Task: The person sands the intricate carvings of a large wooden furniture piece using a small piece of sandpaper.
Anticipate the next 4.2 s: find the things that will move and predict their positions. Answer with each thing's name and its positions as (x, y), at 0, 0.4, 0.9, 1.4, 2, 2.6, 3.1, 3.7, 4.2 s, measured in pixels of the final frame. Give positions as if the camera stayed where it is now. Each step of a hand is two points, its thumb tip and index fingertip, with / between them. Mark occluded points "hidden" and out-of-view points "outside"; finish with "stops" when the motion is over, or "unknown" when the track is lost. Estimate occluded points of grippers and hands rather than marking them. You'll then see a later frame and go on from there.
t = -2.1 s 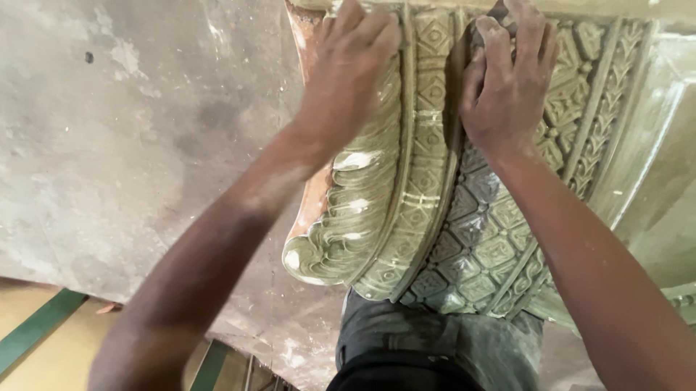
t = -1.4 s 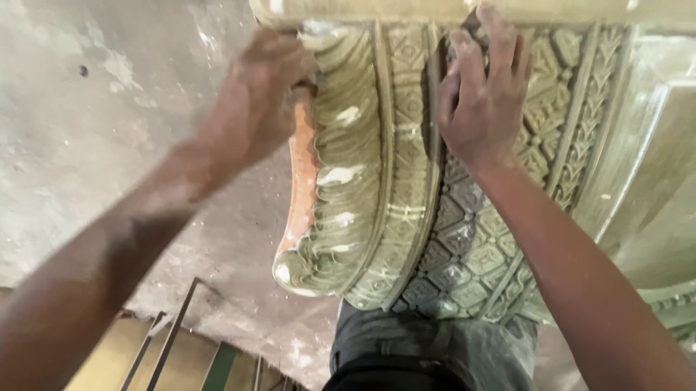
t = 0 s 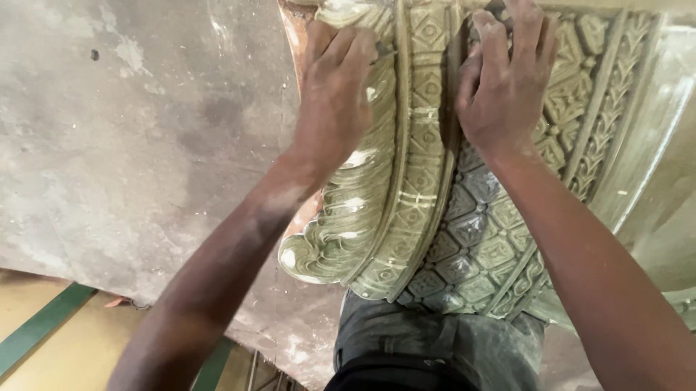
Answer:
small dark gray piece of sandpaper: (383, 50) (381, 53) (342, 72) (337, 67) (359, 64) hidden hidden hidden (340, 70)
left hand: (346, 70)/(365, 59) (366, 72)/(375, 56) (333, 85)/(340, 86) (331, 78)/(341, 69) (337, 87)/(353, 79) (375, 63)/(388, 45) (373, 51)/(383, 48) (342, 73)/(374, 75) (314, 88)/(343, 91)
right hand: (483, 52)/(486, 23) (488, 52)/(486, 20) (489, 55)/(486, 23) (492, 52)/(487, 26) (495, 57)/(492, 24) (492, 46)/(492, 15) stops

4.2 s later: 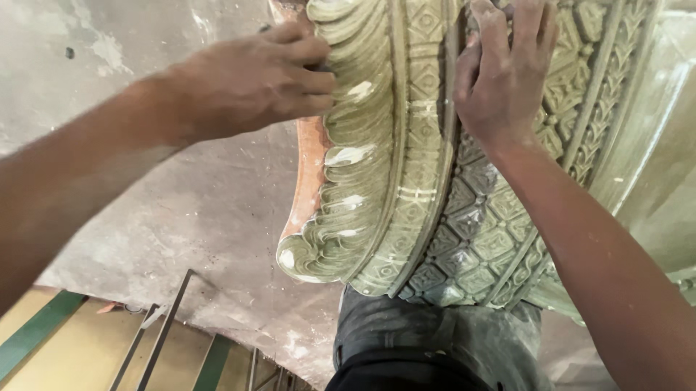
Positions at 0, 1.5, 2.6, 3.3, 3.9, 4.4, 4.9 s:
small dark gray piece of sandpaper: (324, 68) hidden (342, 106) (370, 90) (354, 97) hidden hidden
left hand: (298, 89)/(329, 91) (314, 82)/(327, 81) (315, 107)/(334, 103) (349, 107)/(358, 98) (345, 119)/(357, 105) (344, 115)/(365, 99) (369, 92)/(385, 80)
right hand: (480, 37)/(484, 14) (484, 34)/outside (481, 37)/(490, 6) (489, 41)/(491, 2) (488, 39)/(490, 10) (488, 43)/outside unknown

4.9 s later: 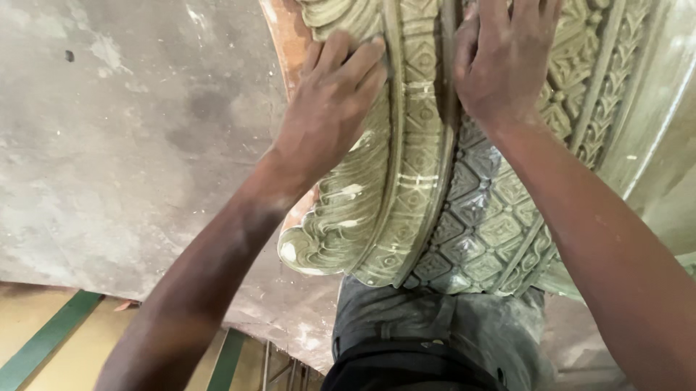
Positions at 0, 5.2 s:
left hand: (362, 81)/(378, 69) (308, 148)/(336, 131)

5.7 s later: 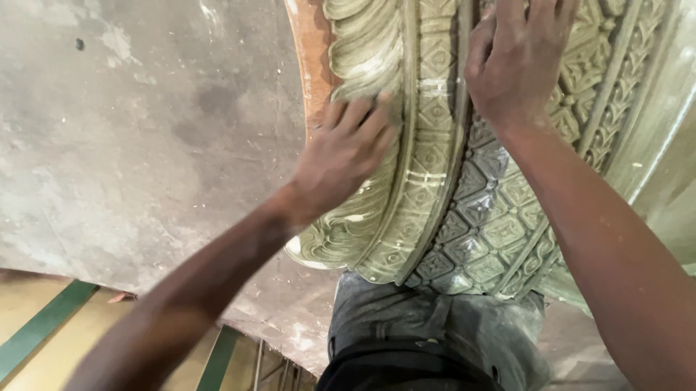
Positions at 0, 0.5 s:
small dark gray piece of sandpaper: (376, 102) (389, 74)
left hand: (355, 144)/(384, 121) (381, 108)/(398, 96)

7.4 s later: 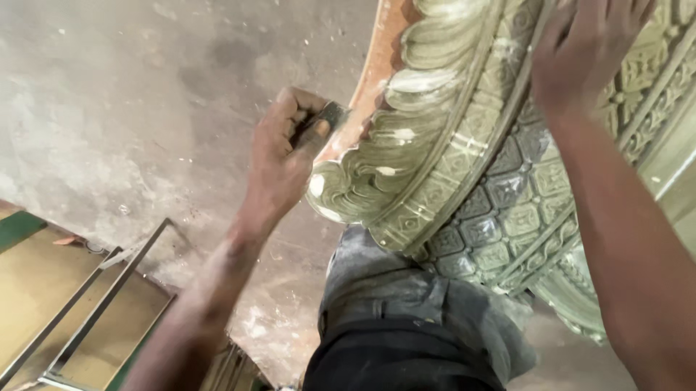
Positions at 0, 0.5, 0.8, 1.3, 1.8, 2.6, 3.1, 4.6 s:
small dark gray piece of sandpaper: (329, 116) (409, 125) (476, 51) (444, 41) (436, 44) (432, 40) (445, 36) (442, 82)
left hand: (326, 130)/(330, 111) (382, 137)/(369, 130) (389, 117)/(381, 105) (370, 98)/(357, 66) (370, 95)/(358, 62) (370, 93)/(359, 57) (367, 89)/(356, 54) (359, 85)/(351, 49)
right hand: (559, 17)/outside (445, 154)/(442, 94) (487, 57)/(483, 8) (419, 54)/(438, 19) (424, 43)/(432, 30) (417, 32)/(423, 27) (437, 16)/(451, 9) (438, 88)/(430, 82)

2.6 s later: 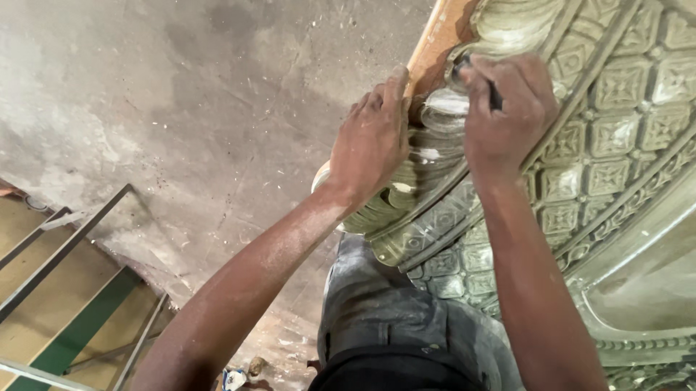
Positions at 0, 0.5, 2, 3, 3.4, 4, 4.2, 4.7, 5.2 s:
small dark gray piece of sandpaper: (478, 78) (490, 78) (475, 119) (416, 120) (419, 121) (464, 148) (476, 134) (436, 148) (452, 129)
left hand: (399, 111)/(398, 73) (398, 106)/(396, 69) (392, 101)/(396, 65) (391, 96)/(391, 64) (383, 93)/(388, 67) (385, 94)/(390, 77) (389, 92)/(388, 82) (399, 78)/(393, 73) (395, 82)/(391, 67)
right hand: (466, 67)/(474, 65) (490, 59)/(502, 55) (470, 124)/(464, 116) (440, 140)/(422, 122) (427, 131)/(420, 114) (488, 147)/(470, 140) (493, 137)/(481, 132) (448, 150)/(430, 138) (453, 139)/(453, 139)

